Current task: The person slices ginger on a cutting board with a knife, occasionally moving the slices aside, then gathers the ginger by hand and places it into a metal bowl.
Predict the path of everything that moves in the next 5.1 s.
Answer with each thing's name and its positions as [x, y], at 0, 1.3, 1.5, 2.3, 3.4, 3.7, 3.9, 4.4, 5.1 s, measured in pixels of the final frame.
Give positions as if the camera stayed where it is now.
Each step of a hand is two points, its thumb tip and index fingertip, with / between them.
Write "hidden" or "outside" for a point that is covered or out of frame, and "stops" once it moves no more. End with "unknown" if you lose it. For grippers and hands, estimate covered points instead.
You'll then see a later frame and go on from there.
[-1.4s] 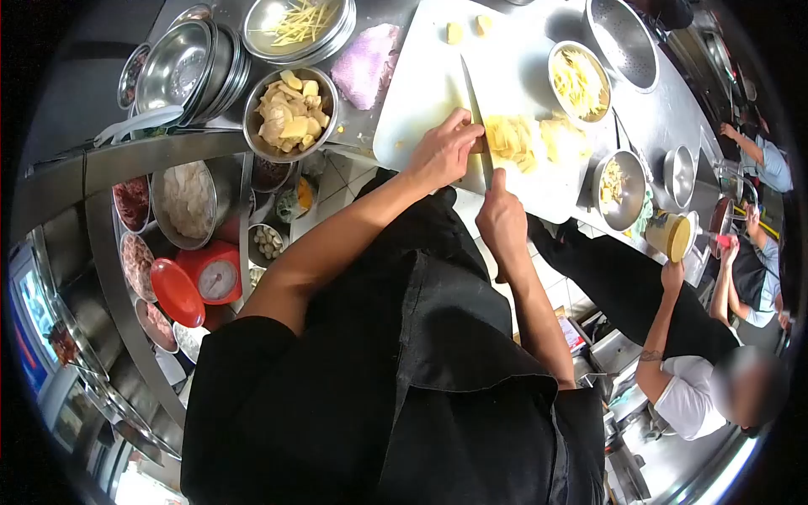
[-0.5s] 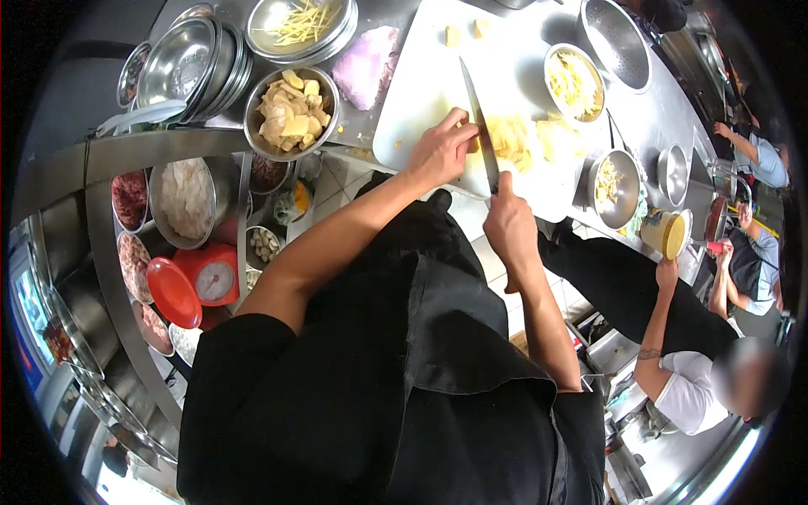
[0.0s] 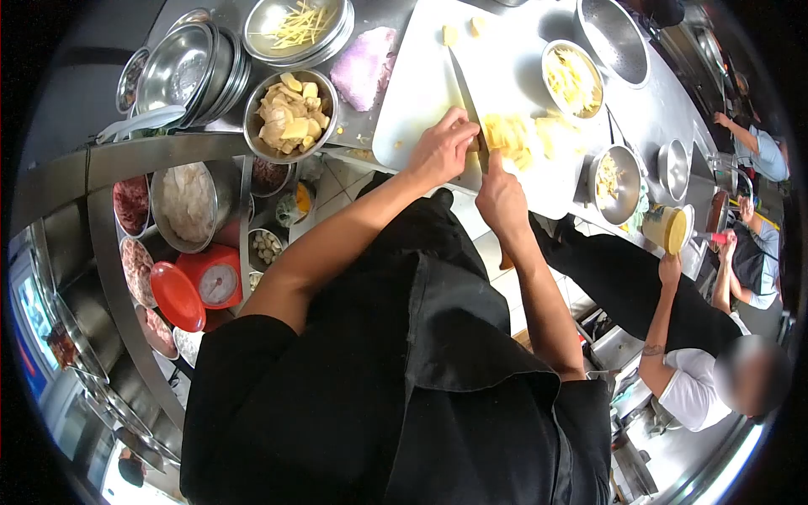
kitchen knife with orange handle: [473, 116] [481, 133] [482, 136] [474, 126] [470, 118] [479, 132] [472, 124] [482, 141] [476, 133]
right hand: [489, 183]/[493, 166] [492, 197]/[501, 181] [496, 202]/[499, 186] [485, 189]/[495, 171] [486, 185]/[488, 167] [492, 198]/[499, 182] [486, 189]/[490, 170] [492, 204]/[501, 190] [488, 197]/[490, 180]

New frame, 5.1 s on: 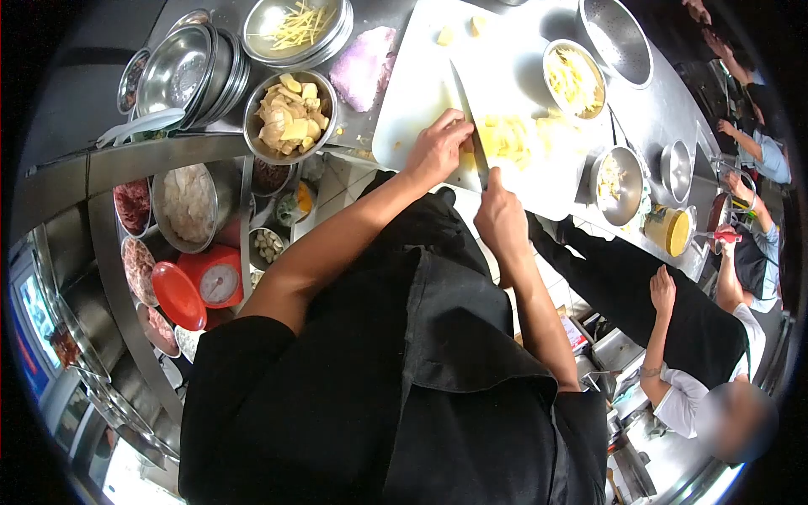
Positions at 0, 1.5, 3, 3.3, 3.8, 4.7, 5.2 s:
kitchen knife with orange handle: [476, 134] [538, 146] [479, 174] [490, 165] [483, 151] [484, 158] [494, 162]
peeled ginger piece: [466, 145] hidden [436, 138] [459, 141] hidden hidden [475, 155]
left hand: [462, 135]/[469, 131] [464, 162]/[471, 154] [438, 141]/[439, 133] [461, 147]/[462, 139] [466, 138]/[466, 131] [470, 144]/[479, 141] [470, 145]/[477, 143]
right hand: [488, 199]/[490, 181] [530, 185]/[522, 173] [499, 231]/[505, 217] [500, 225]/[507, 211] [477, 203]/[484, 191] [496, 223]/[499, 203] [505, 227]/[512, 209]

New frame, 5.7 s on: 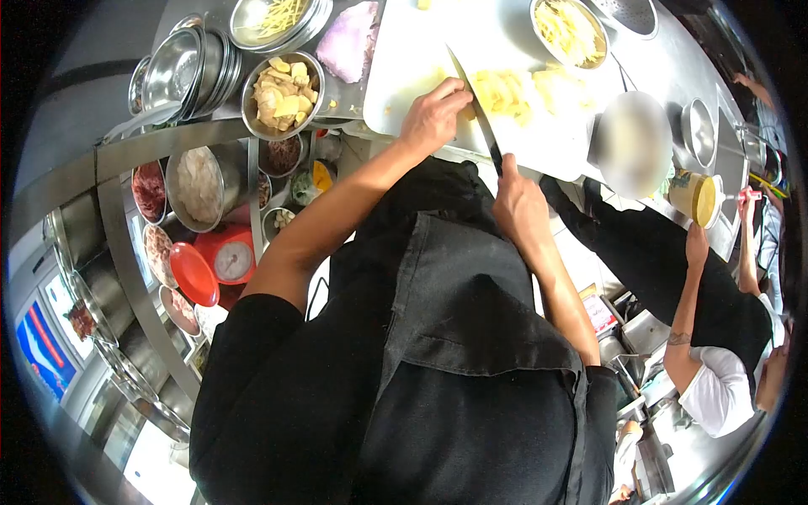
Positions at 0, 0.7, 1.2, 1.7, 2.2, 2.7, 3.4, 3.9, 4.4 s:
kitchen knife with orange handle: [482, 119] [469, 93] [467, 90] [470, 96] [475, 106] [476, 109] [475, 106] [474, 103] [464, 84]
right hand: [502, 183]/[507, 166] [490, 156]/[496, 142] [488, 150]/[492, 133] [492, 157]/[493, 137] [501, 166]/[501, 148] [497, 170]/[504, 155] [499, 168]/[499, 152] [498, 163]/[500, 148] [487, 147]/[487, 129]

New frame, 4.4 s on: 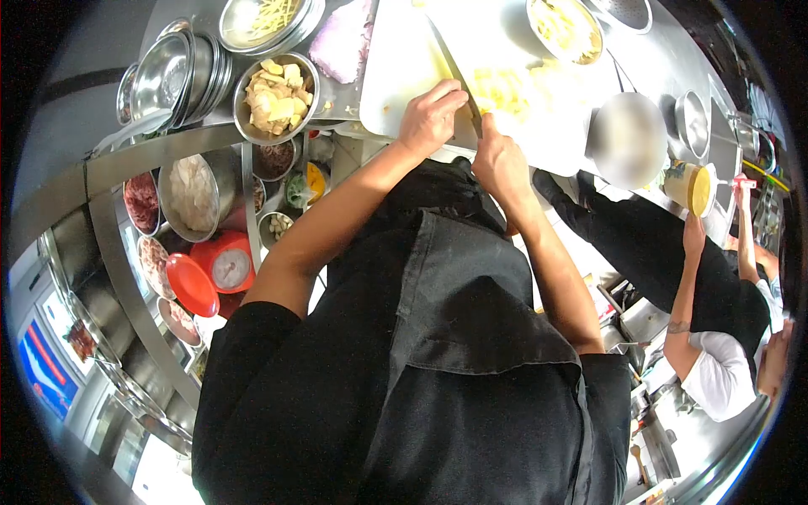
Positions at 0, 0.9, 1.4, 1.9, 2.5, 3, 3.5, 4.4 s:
kitchen knife with orange handle: [462, 82] [472, 96] [460, 81] [471, 101] [472, 99] [462, 86] [473, 101] [476, 107]
right hand: [487, 146]/[487, 128] [498, 158]/[498, 142] [487, 146]/[488, 131] [500, 164]/[499, 149] [491, 152]/[497, 135] [482, 140]/[485, 127] [490, 156]/[497, 141] [493, 162]/[500, 146]

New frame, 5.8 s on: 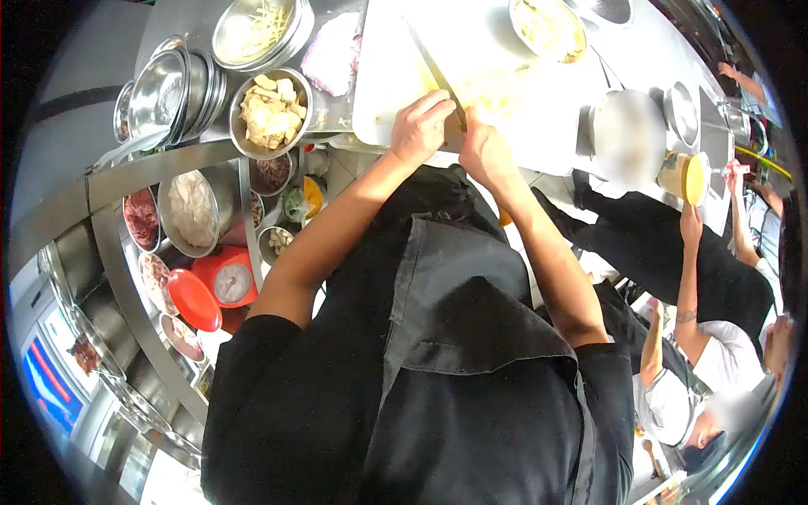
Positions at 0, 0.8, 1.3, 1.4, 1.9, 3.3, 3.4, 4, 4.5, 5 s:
kitchen knife with orange handle: [444, 86] [467, 115] [461, 110] [457, 105] [484, 84] [525, 142] [528, 140] [517, 146] [556, 129] [553, 128]
pile of thin ginger slices: [486, 96] [486, 96] [486, 96] [486, 96] [486, 96] [540, 116] [539, 109] [544, 116] [510, 107] [529, 115]
left hand: [444, 113]/[452, 107] [443, 112]/[450, 105] [443, 114]/[451, 106] [442, 113]/[451, 106] [451, 110]/[456, 102] [508, 139]/[525, 124] [511, 140]/[527, 129] [488, 144]/[495, 137] [461, 112]/[472, 107] [477, 108]/[481, 105]
right hand: [468, 135]/[471, 118] [482, 156]/[488, 139] [476, 151]/[481, 132] [473, 147]/[478, 129] [499, 137]/[503, 110] [555, 191]/[564, 178] [555, 189]/[564, 176] [555, 191]/[561, 181] [581, 190]/[591, 179] [579, 185]/[587, 178]

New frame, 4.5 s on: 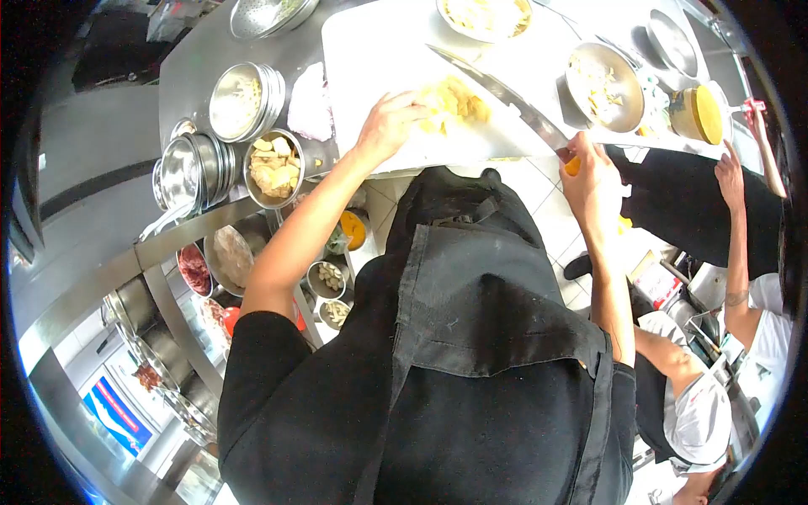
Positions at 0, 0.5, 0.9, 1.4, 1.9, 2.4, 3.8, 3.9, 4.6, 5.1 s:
kitchen knife with orange handle: [520, 107] [512, 108] [534, 105] [542, 112] [565, 113] [587, 120] [581, 118] [584, 112] [531, 101] [507, 122]
pile of thin ginger slices: [452, 105] [452, 109] [460, 101] [456, 105] [459, 100] [471, 89] [459, 90] [460, 89] [444, 92] [436, 88]
left hand: [424, 124]/[432, 116] [423, 118]/[426, 113] [447, 131]/[460, 116] [423, 137]/[429, 130] [460, 125]/[455, 83] [460, 111]/[475, 77] [476, 97]/[485, 79] [480, 96]/[489, 79] [414, 87]/[413, 58] [414, 118]/[437, 94]
right hand: [569, 164]/[574, 149] [562, 158]/[565, 148] [577, 165]/[587, 151] [581, 172]/[592, 159] [595, 183]/[607, 169] [607, 190]/[621, 180] [604, 181]/[617, 168] [609, 182]/[621, 169] [580, 164]/[585, 149] [569, 163]/[567, 144]

